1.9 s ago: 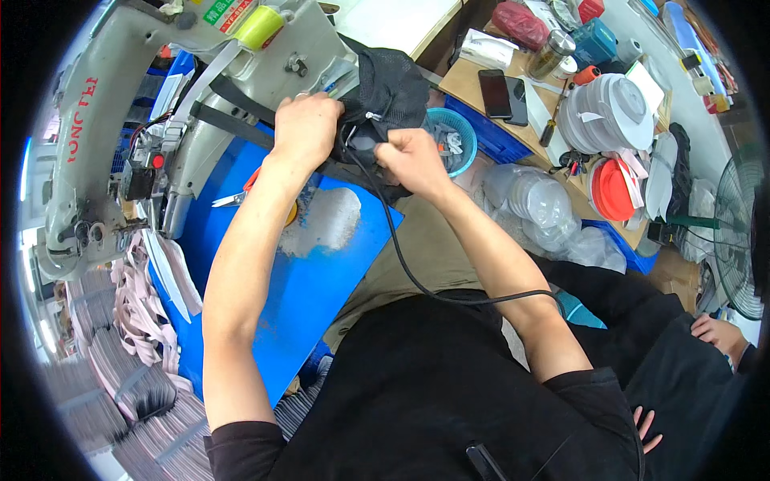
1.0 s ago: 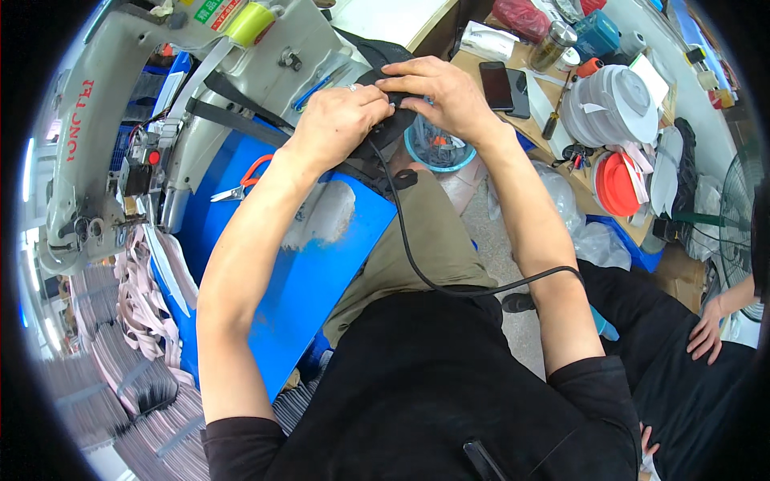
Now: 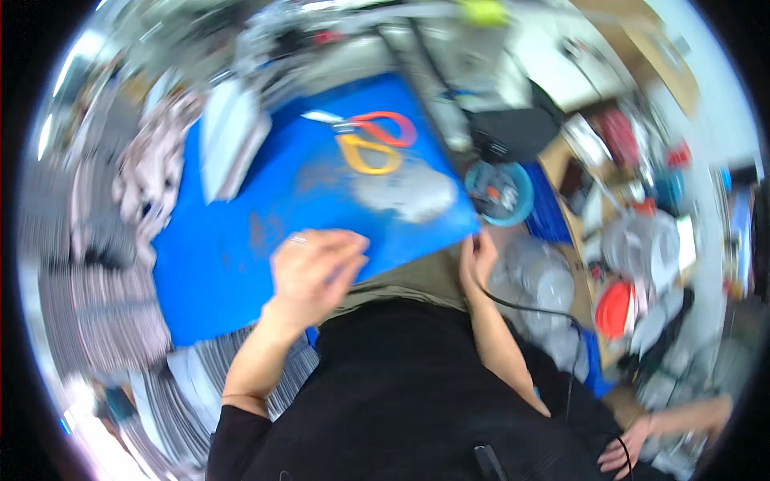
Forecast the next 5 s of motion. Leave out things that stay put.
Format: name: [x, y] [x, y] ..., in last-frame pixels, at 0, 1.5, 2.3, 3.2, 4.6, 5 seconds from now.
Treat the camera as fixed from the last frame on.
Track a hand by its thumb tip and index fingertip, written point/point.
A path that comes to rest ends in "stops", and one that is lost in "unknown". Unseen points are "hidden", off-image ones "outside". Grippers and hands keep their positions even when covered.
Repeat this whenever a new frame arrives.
light blue pouch with pink inside: [232, 138] [214, 137] [229, 140] [233, 147] [225, 153] [216, 140]
left hand: [357, 259]/[361, 247] [273, 150]/[273, 142] [214, 144]/[234, 105] [217, 143]/[239, 109] [267, 180]/[265, 169] [271, 158]/[271, 142]
right hand: [464, 233]/[467, 239] [270, 121]/[272, 111] [264, 119]/[268, 110] [271, 112]/[271, 104] [303, 165]/[299, 143] [284, 141]/[277, 137]

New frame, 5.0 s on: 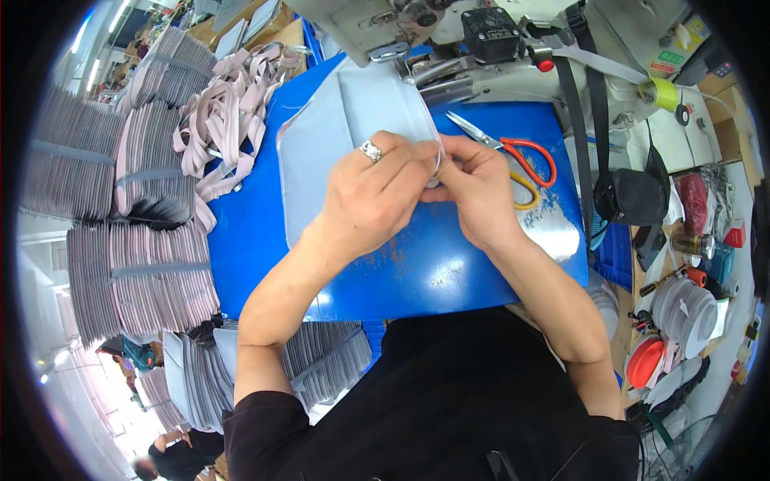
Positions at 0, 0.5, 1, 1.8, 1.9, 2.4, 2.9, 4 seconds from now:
light blue pouch with pink inside: [343, 132] [343, 120] [341, 140] [340, 176] [345, 177] [362, 184] [383, 180] [358, 103]
left hand: [419, 177]/[429, 161] [417, 173]/[424, 155] [415, 188]/[427, 174] [339, 113]/[385, 87] [344, 120]/[382, 91] [418, 132]/[414, 107] [454, 255]/[464, 242] [328, 149]/[355, 97]
right hand: [430, 155]/[418, 144] [409, 95]/[408, 94] [406, 125]/[404, 113] [410, 110]/[407, 99] [409, 109]/[406, 100] [419, 132]/[413, 118] [465, 230]/[452, 211] [405, 107]/[405, 104]

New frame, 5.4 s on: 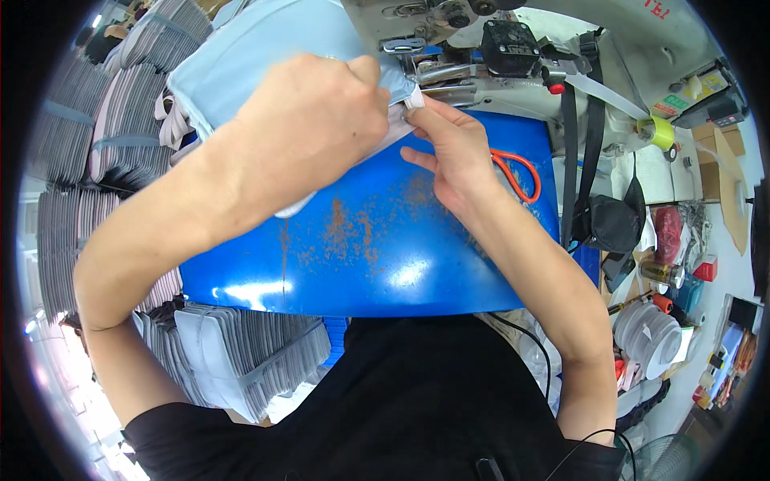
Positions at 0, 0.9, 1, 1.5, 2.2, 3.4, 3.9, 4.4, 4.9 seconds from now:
light blue pouch with pink inside: [277, 78] [303, 144] [310, 138] [355, 183] [301, 149] [340, 95] [320, 107] [285, 103] [263, 140]
left hand: [354, 116]/[382, 90] [399, 145]/[408, 107] [394, 133]/[406, 96] [378, 109]/[398, 77] [403, 127]/[410, 93] [376, 119]/[407, 80] [346, 132]/[398, 111] [356, 102]/[389, 91] [377, 120]/[394, 93]
right hand: [408, 114]/[404, 102] [416, 109]/[398, 92] [407, 120]/[401, 96] [390, 139]/[387, 96] [403, 135]/[399, 102] [409, 115]/[407, 101] [411, 128]/[410, 115] [406, 107]/[405, 102] [406, 101]/[406, 100]

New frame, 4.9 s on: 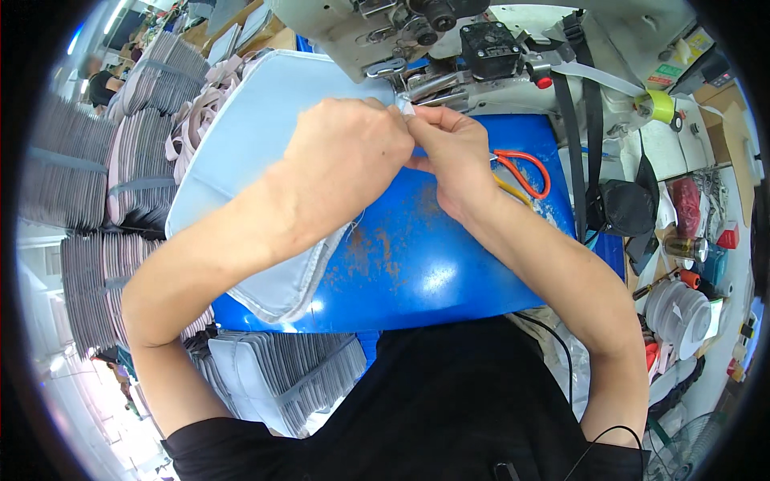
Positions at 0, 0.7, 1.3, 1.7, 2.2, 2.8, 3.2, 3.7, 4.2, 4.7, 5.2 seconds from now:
light blue pouch with pink inside: [271, 174] [372, 207] [367, 210] [345, 183] [337, 164] [343, 182] [327, 126] [332, 115] [302, 178] [317, 183] [312, 121]
scissors with red and yellow handles: [503, 167] [503, 167] [503, 167] [503, 167] [503, 167] [503, 167] [503, 167] [503, 167] [503, 167] [463, 188] [472, 183]
left hand: [375, 140]/[387, 112] [417, 140]/[407, 120] [292, 219]/[283, 196] [273, 185]/[272, 166] [274, 177]/[273, 161] [287, 215]/[274, 186] [267, 151]/[262, 128] [274, 140]/[271, 120] [285, 220]/[269, 198] [295, 222]/[283, 200] [292, 151]/[279, 131]
right hand: [401, 116]/[402, 115] [421, 123]/[421, 117] [431, 161]/[412, 147] [455, 110]/[439, 111] [476, 94]/[470, 117] [446, 186]/[428, 174] [432, 126]/[421, 118] unknown

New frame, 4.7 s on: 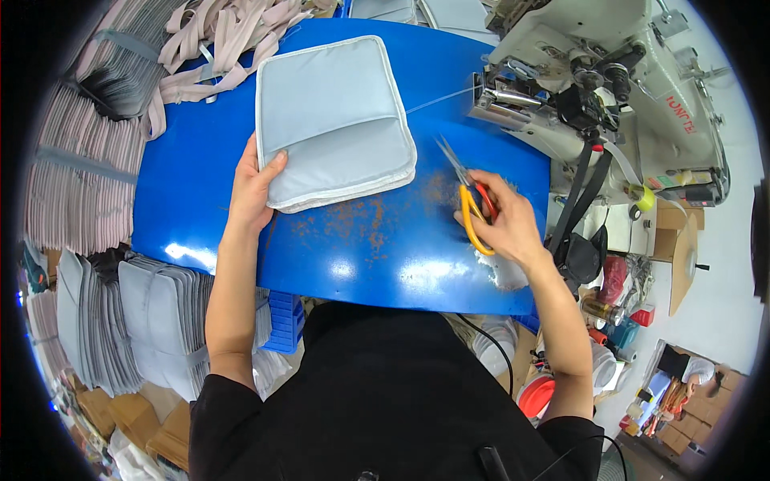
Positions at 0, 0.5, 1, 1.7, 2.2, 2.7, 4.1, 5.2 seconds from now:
light blue pouch with pink inside: [333, 123] [355, 61] outside outside outside hidden hidden hidden
scissors with red and yellow handles: [469, 190] [473, 190] [479, 198] [466, 175] [465, 175] [464, 168] stops
pink zipper loop: hidden hidden hidden [210, 50] hidden [256, 104] [322, 101] [425, 150]
left hand: [286, 153]/[275, 125] [318, 79]/[309, 54] [462, 47]/[452, 21] [221, 54]/[212, 52] unknown
right hand: [465, 218]/[475, 177] [460, 205]/[475, 170] [473, 219]/[487, 184] [473, 198]/[478, 167] [477, 194]/[482, 165] [301, 179]/[308, 147] [353, 184]/[367, 181] [357, 255]/[352, 242]

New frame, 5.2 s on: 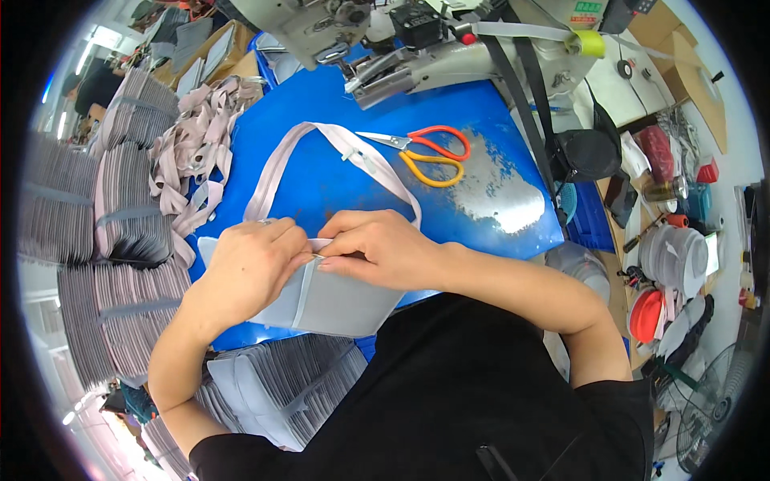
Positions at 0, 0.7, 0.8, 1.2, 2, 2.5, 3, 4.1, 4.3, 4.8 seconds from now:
pink zipper loop: [337, 162] [333, 191] [332, 193] [326, 192] [322, 181] [354, 123] hidden hidden hidden [407, 204]
gray-blue panel with mesh pocket: [315, 295] [325, 272] [324, 272] [314, 272] [304, 261] [322, 190] [330, 173] [328, 173] [330, 161] [323, 136]
left hand: [308, 262]/[294, 255] [282, 231]/[280, 223] [280, 227]/[277, 220] [278, 221]/[266, 215] [260, 187]/[249, 186] [311, 96]/[304, 96] [318, 72]/[326, 66] [320, 56]/[330, 45] [325, 38]/[342, 27] [339, 222]/[365, 173]
right hand: [332, 270]/[328, 262] [363, 260]/[387, 250] [364, 260]/[388, 249] [354, 249]/[353, 233] [343, 232]/[342, 227] [359, 148]/[354, 152] [365, 115]/[361, 122] [366, 100]/[361, 109] [364, 93]/[361, 104] [372, 95]/[363, 104]

